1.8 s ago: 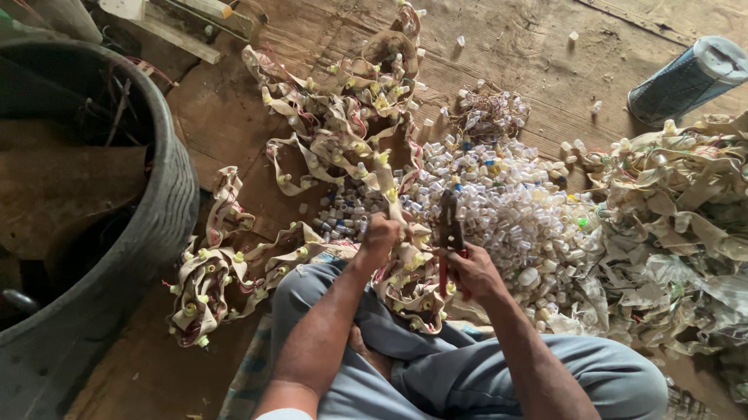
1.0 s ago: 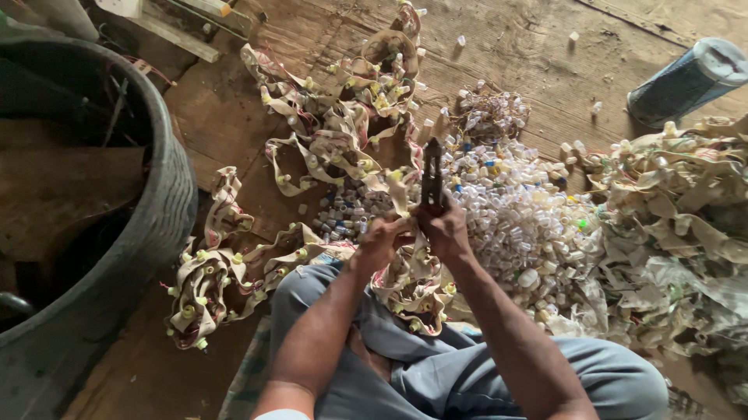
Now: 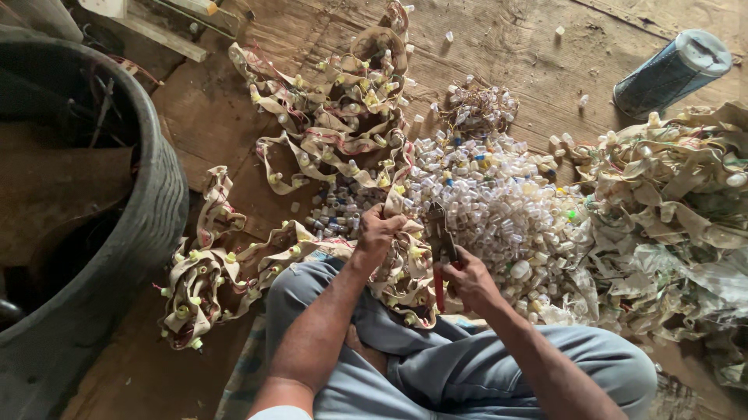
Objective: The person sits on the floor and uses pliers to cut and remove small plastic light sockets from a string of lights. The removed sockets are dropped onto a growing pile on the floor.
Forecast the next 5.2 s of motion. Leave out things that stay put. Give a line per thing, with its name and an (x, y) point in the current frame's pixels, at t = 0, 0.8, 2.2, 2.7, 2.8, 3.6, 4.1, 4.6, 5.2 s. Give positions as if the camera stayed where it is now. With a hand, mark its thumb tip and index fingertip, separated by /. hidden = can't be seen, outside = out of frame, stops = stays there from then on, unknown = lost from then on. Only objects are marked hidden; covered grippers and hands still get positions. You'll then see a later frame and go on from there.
red-handled pliers: (441, 247) (432, 261) (445, 229) (459, 215) (466, 206) (454, 209) (434, 233) (434, 234) (462, 212)
beige light string with sockets: (395, 210) (396, 209) (400, 209) (410, 212) (414, 216) (400, 216) (389, 210) (381, 202) (379, 200)
left hand: (403, 216)/(401, 215) (404, 216)/(400, 214) (398, 209)/(402, 214) (414, 219)/(412, 219) (418, 225)/(415, 223) (420, 229)/(409, 244) (391, 211)/(385, 235) (381, 213)/(392, 203) (386, 201)/(379, 222)
right hand: (439, 264)/(436, 253) (428, 272)/(427, 251) (434, 246)/(438, 243) (450, 236)/(452, 219) (446, 226)/(451, 214) (433, 227)/(446, 214) (435, 247)/(433, 230) (437, 253)/(435, 240) (450, 243)/(454, 227)

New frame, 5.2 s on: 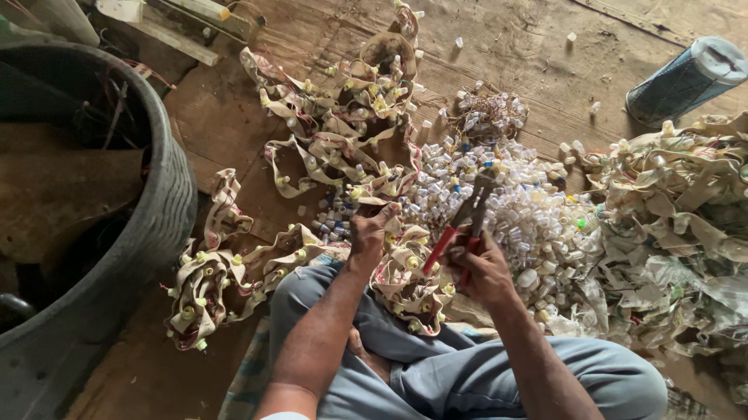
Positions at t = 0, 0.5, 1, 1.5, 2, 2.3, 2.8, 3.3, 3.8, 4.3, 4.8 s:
red-handled pliers: (469, 218) (446, 236) (426, 245) (424, 245) (428, 236) (446, 240) (463, 222) (462, 210) (466, 219) (446, 232) (422, 251)
beige light string with sockets: (386, 204) (386, 204) (389, 204) (387, 203) (390, 206) (386, 207) (415, 214) (421, 222) (413, 223) (383, 209) (380, 209)
left hand: (393, 206)/(386, 227) (387, 207)/(397, 199) (395, 206)/(396, 209) (401, 208)/(395, 207) (396, 210)/(398, 206) (397, 218)/(394, 214) (405, 240)/(405, 230) (425, 249)/(422, 239) (427, 228)/(427, 232) (397, 213)/(399, 214) (398, 211)/(395, 210)
right hand: (456, 249)/(460, 233) (449, 273)/(443, 242) (432, 278)/(430, 262) (433, 279)/(431, 262) (421, 257)/(423, 265) (438, 250)/(441, 261) (449, 236)/(448, 231) (443, 229)/(453, 220) (446, 230)/(445, 229) (439, 244)/(437, 239) (427, 272)/(417, 249)

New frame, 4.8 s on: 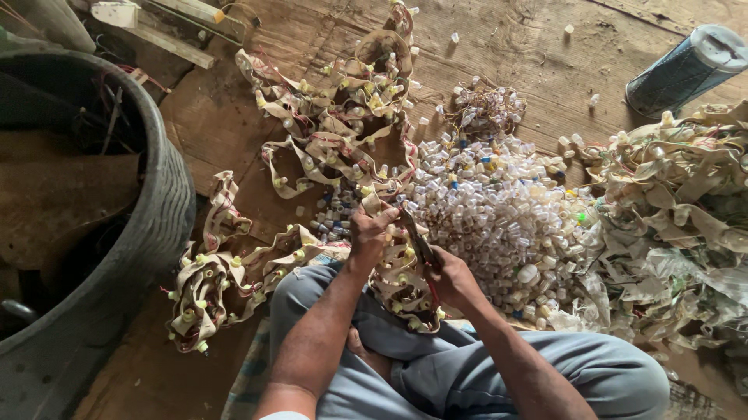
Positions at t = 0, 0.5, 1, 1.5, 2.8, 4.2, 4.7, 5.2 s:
red-handled pliers: (421, 249) (420, 245) (420, 245) (451, 235) (446, 223) (425, 250) stops
beige light string with sockets: (376, 208) (379, 207) (380, 208) (397, 207) (406, 217) (386, 203) (390, 202) (386, 209)
left hand: (395, 209)/(392, 208) (396, 213)/(394, 212) (399, 212)/(394, 206) (389, 226)/(393, 221) (417, 225)/(412, 227) (403, 213)/(397, 207) (404, 212)/(397, 213) (393, 206)/(390, 202)
right hand: (426, 270)/(416, 246) (423, 269)/(416, 249) (419, 266)/(415, 258) (444, 242)/(446, 251) (430, 231)/(446, 224) (427, 277)/(428, 277) (423, 273)/(427, 274) (415, 256)/(418, 269)

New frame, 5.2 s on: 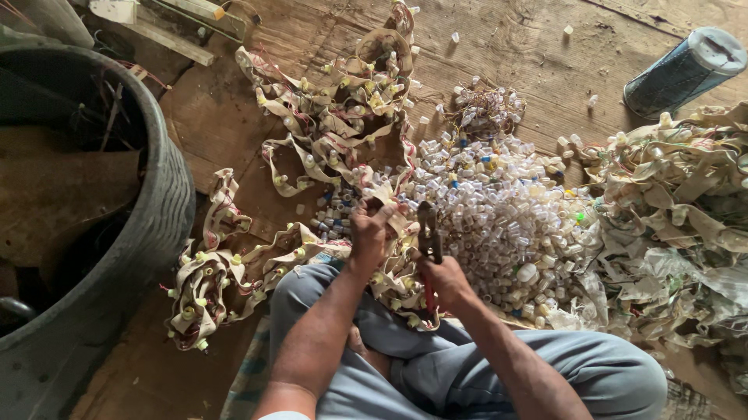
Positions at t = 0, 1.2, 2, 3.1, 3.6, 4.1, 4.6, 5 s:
red-handled pliers: (430, 249) (468, 188) stops
beige light string with sockets: (387, 208) (447, 226) (389, 228) (413, 216) (420, 211) (428, 214) (432, 218) (447, 220)
left hand: (393, 205)/(390, 201) (404, 273)/(420, 231) (245, 273)/(225, 223) (407, 208)/(404, 187) (414, 221)/(413, 194) (421, 221)/(418, 193) (430, 223)/(424, 196) (437, 238)/(442, 211)
right hand: (415, 254)/(418, 268) (520, 190)/(507, 189) (475, 216)/(470, 193) (426, 235)/(429, 215) (430, 206)/(436, 226) (436, 215)/(438, 219) (443, 216)/(444, 211) (469, 205)/(467, 213)

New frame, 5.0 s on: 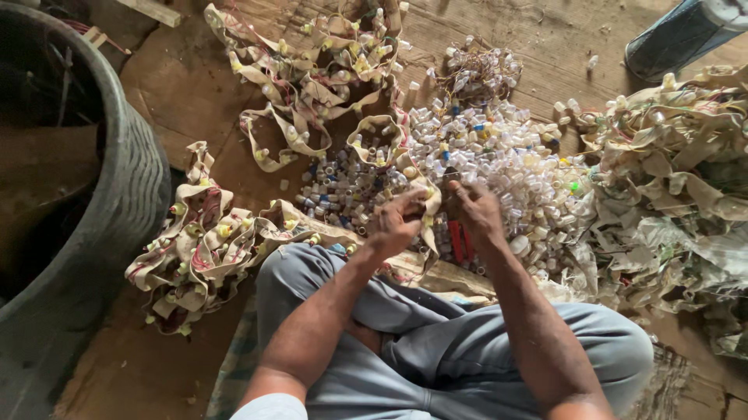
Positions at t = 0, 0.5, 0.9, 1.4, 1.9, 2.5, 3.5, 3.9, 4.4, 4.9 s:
beige light string with sockets: (429, 203) (414, 199) (413, 196) (413, 198) (415, 198) (414, 195) (407, 203) (406, 203) (417, 197) (420, 202)
left hand: (418, 222)/(424, 192) (410, 196)/(418, 207) (407, 204)/(417, 206) (414, 199)/(416, 201) (417, 208)/(420, 207) (415, 198)/(418, 210) (403, 195)/(405, 191) (402, 193)/(404, 190) (421, 218)/(422, 209) (417, 197)/(421, 202)
right hand: (452, 186)/(450, 194) (423, 198)/(415, 202) (426, 205)/(424, 197) (422, 203)/(424, 202) (463, 187)/(476, 160) (425, 199)/(422, 203) (418, 205)/(419, 208) (420, 205)/(421, 213) (446, 188)/(448, 178) (440, 193)/(436, 195)

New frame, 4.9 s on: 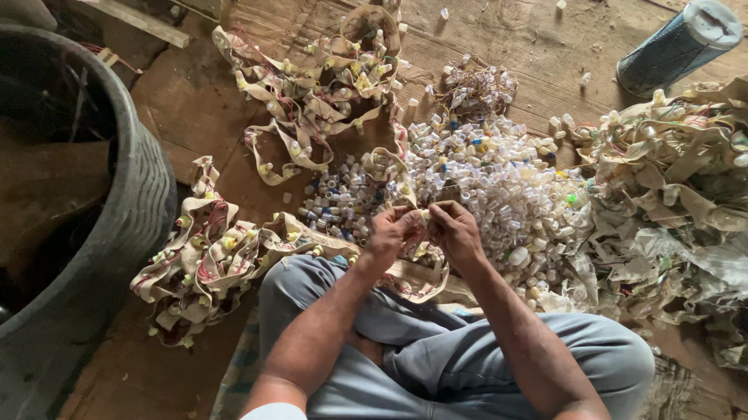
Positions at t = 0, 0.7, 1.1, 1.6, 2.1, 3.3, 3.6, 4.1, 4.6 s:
beige light string with sockets: (418, 216) (414, 215) (412, 214) (429, 206) (413, 210) (430, 212) (419, 214) (406, 217) (402, 217)
left hand: (415, 211)/(419, 216) (410, 213)/(409, 210) (411, 214)/(410, 210) (424, 221)/(425, 223) (405, 213)/(410, 212) (434, 248)/(430, 242) (411, 209)/(419, 219) (409, 214)/(407, 219) (403, 210)/(405, 214)
right hand: (438, 207)/(434, 209) (426, 211)/(424, 222) (446, 206)/(453, 194) (441, 204)/(436, 207) (422, 217)/(426, 213) (434, 205)/(436, 201) (432, 208)/(428, 214) (417, 231)/(416, 225) (413, 233)/(418, 212)

